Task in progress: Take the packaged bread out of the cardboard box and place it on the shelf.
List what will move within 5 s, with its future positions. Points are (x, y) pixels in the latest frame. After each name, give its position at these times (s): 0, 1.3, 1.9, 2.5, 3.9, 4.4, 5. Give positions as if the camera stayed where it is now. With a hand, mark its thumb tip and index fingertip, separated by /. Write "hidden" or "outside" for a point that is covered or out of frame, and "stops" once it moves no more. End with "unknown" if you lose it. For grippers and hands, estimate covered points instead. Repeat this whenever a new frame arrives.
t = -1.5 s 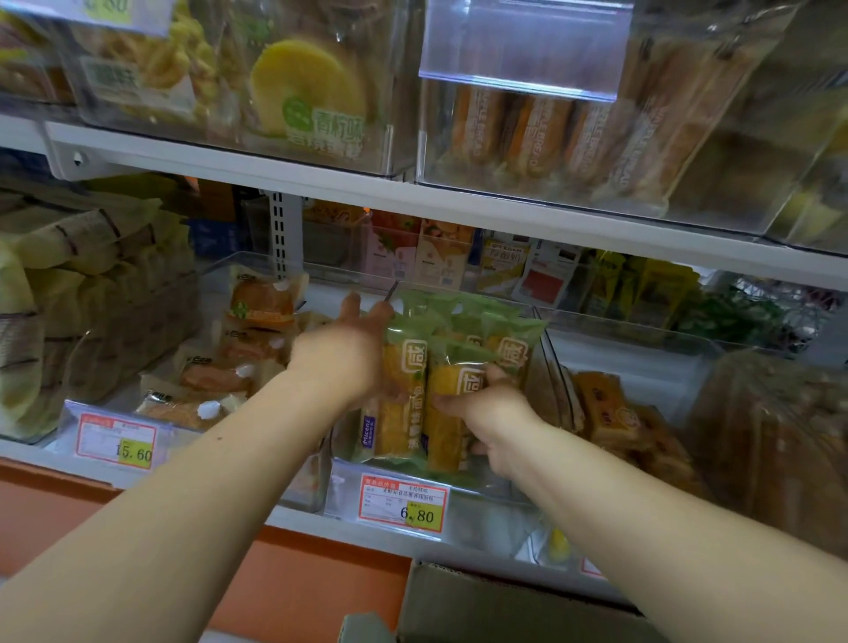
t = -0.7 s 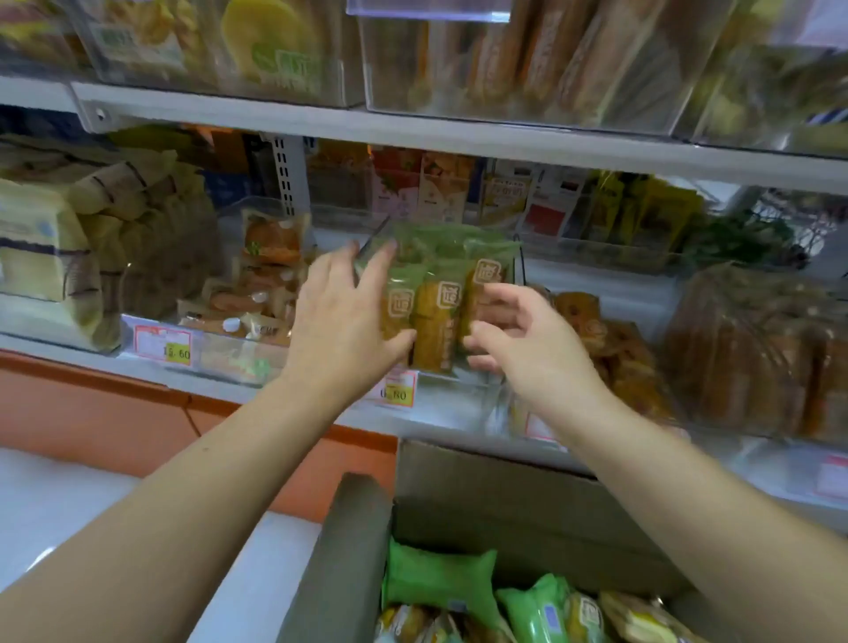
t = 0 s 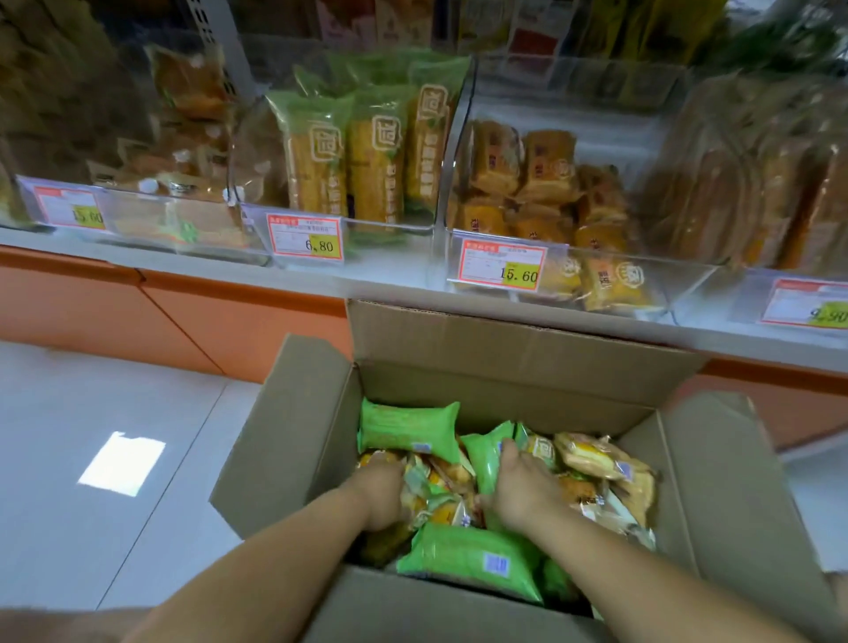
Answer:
green-wrapped long bread: hidden (437, 428) (209, 30) (297, 153) (297, 152) (301, 158) (286, 156)
green-wrapped long bread: (490, 457) (513, 431) (365, 25) (377, 164) (419, 165) (424, 180) (417, 164)
left hand: (416, 518)/(412, 474) (478, 401)/(481, 387) outside (321, 139)/(282, 53) (323, 199)/(265, 70) (321, 205)/(274, 87) (320, 164)/(269, 60)
right hand: (475, 495)/(508, 434) (501, 397)/(489, 386) outside (361, 169)/(395, 91) (390, 139)/(429, 95) (398, 170)/(421, 92) (449, 152)/(452, 115)

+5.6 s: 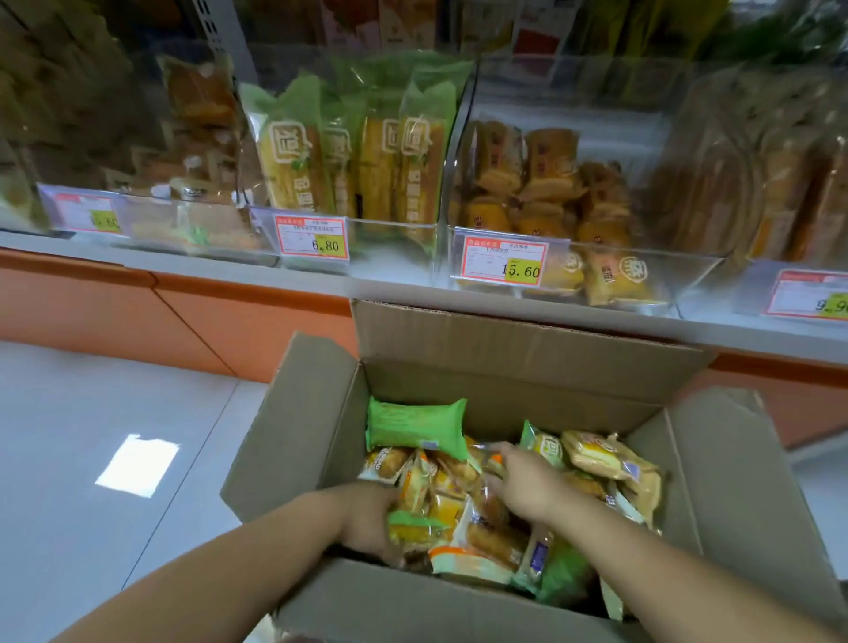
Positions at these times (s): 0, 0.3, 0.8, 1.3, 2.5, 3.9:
green-wrapped long bread: (417, 530) (421, 505) (422, 498) (433, 470) (270, 281) (422, 122)
green-wrapped long bread: (416, 427) (416, 422) (470, 385) (474, 432) (356, 148) (360, 182)
left hand: (399, 556)/(401, 497) (405, 502)/(401, 475) (412, 452)/(412, 450) (454, 406)/(437, 412) (253, 256)/(240, 232) (366, 137)/(366, 116)
right hand: (478, 469)/(487, 436) (423, 429)/(448, 419) (517, 414)/(511, 370) (508, 481)/(487, 463) (338, 132)/(334, 56) (378, 96)/outside

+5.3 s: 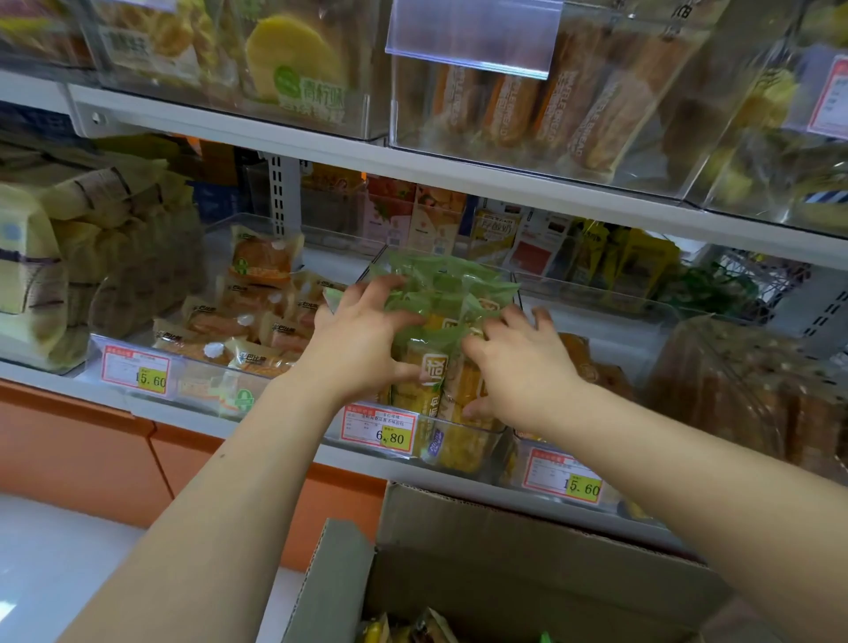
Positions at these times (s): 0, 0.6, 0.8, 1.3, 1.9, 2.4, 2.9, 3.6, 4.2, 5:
green-wrapped long bread: hidden outside outside outside outside (548, 639) (579, 365) (415, 362) (413, 368) (422, 368)
left hand: (430, 372)/(426, 315) (421, 374)/(422, 304) (445, 360)/(440, 315) outside outside outside/(515, 637) (402, 323)/(402, 293) (370, 321)/(373, 286) (406, 318)/(404, 299) (442, 338)/(426, 308)
right hand: (456, 407)/(465, 343) (469, 391)/(485, 312) (579, 471)/(582, 429) outside outside/(541, 638) (591, 559)/(567, 565) (561, 372)/(612, 285) (414, 358)/(431, 305) (443, 278)/(443, 291) (443, 284)/(451, 280)

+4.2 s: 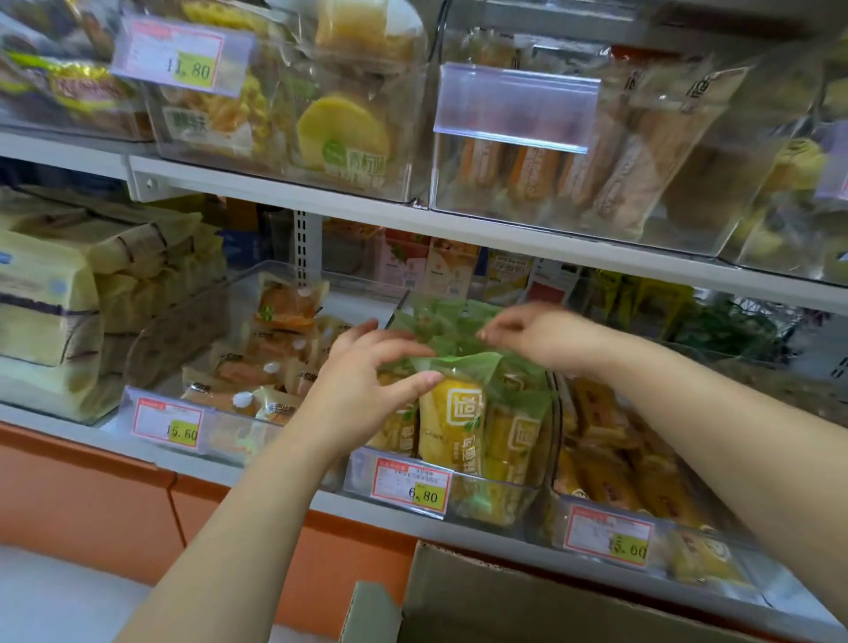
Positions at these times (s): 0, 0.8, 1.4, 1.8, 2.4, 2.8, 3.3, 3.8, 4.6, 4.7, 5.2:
left hand: (442, 372)/(438, 351) (481, 393)/(457, 357) (458, 436)/(457, 361) (453, 396)/(443, 345) (453, 390)/(449, 353) (593, 551)/(591, 504) outside outside outside outside outside
right hand: (475, 329)/(473, 340) (473, 334)/(479, 329) (454, 414)/(453, 378) (462, 364)/(461, 343) (466, 383)/(459, 356) (694, 506)/(664, 481) outside outside outside outside outside

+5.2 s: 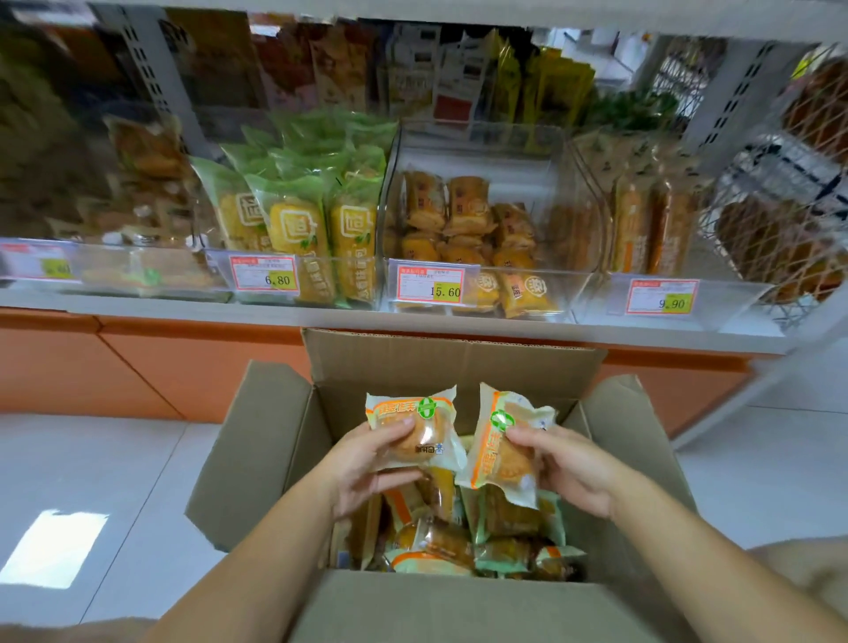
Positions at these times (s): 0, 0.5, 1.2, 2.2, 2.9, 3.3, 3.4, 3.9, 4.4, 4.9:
round cake in cream and orange wrapper: (415, 431) (386, 429) (51, 262) outside (149, 109) (181, 131) (193, 123) (210, 160) stops
round cake in cream and orange wrapper: (505, 447) (463, 415) (207, 278) (134, 185) (33, 164) (33, 164) (33, 164) (33, 164) (78, 164) (116, 163)
left hand: (415, 426)/(417, 421) (394, 433)/(383, 398) (109, 273)/(99, 240) outside (36, 177)/outside (77, 214)/outside (77, 215)/outside (79, 217)/outside (76, 217)/outside (108, 194)/(55, 115)
right hand: (505, 439)/(494, 430) (458, 410)/(449, 385) (161, 273)/(207, 238) (80, 166)/(118, 147) (178, 122)/(187, 90) (224, 136)/(215, 124) (223, 129)/(224, 112) (119, 152)/(140, 125) (138, 191)/(127, 137) (106, 146)/(97, 94)

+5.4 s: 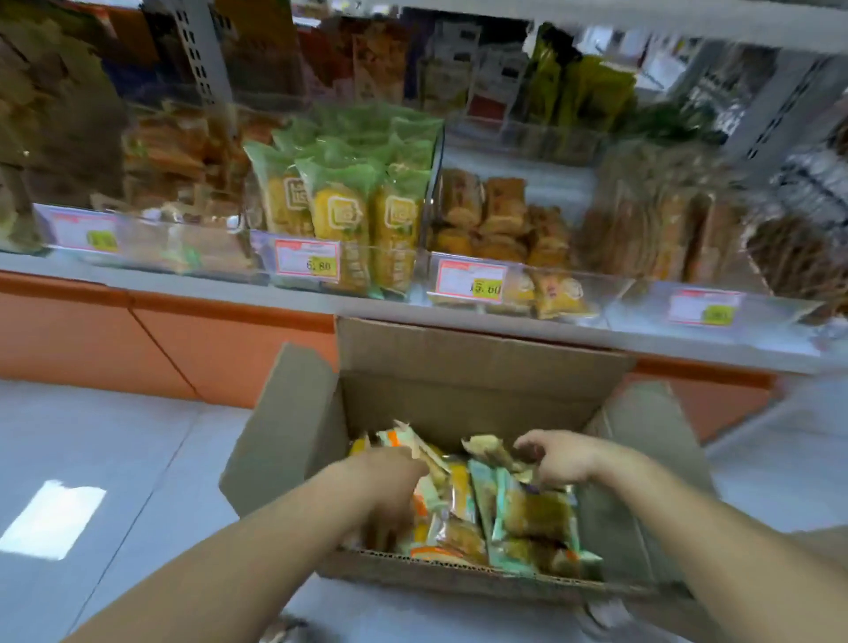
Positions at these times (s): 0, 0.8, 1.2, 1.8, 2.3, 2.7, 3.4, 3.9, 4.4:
green-wrapped long bread: (535, 513) (466, 487) (436, 487) (444, 487) (457, 445) (317, 263) (177, 192) stops
green-wrapped long bread: (533, 557) (517, 518) (500, 525) (506, 486) (525, 450) (457, 212) (229, 129) (211, 141) (223, 169)
left hand: (416, 513)/(423, 469) (465, 452)/(470, 461) (444, 442)/(450, 458) (454, 455)/(459, 467) (462, 404)/(480, 426) (319, 219)/(342, 230) (166, 144)/(221, 161) (159, 147)/(212, 155) (165, 151)/(216, 160)
right hand: (533, 488)/(516, 448) (502, 489)/(497, 474) (482, 523)/(492, 517) (493, 495)/(502, 464) (508, 450)/(499, 435) (417, 248)/(441, 215) (241, 163)/(286, 138) (256, 168)/(226, 64) (253, 199)/(217, 110)

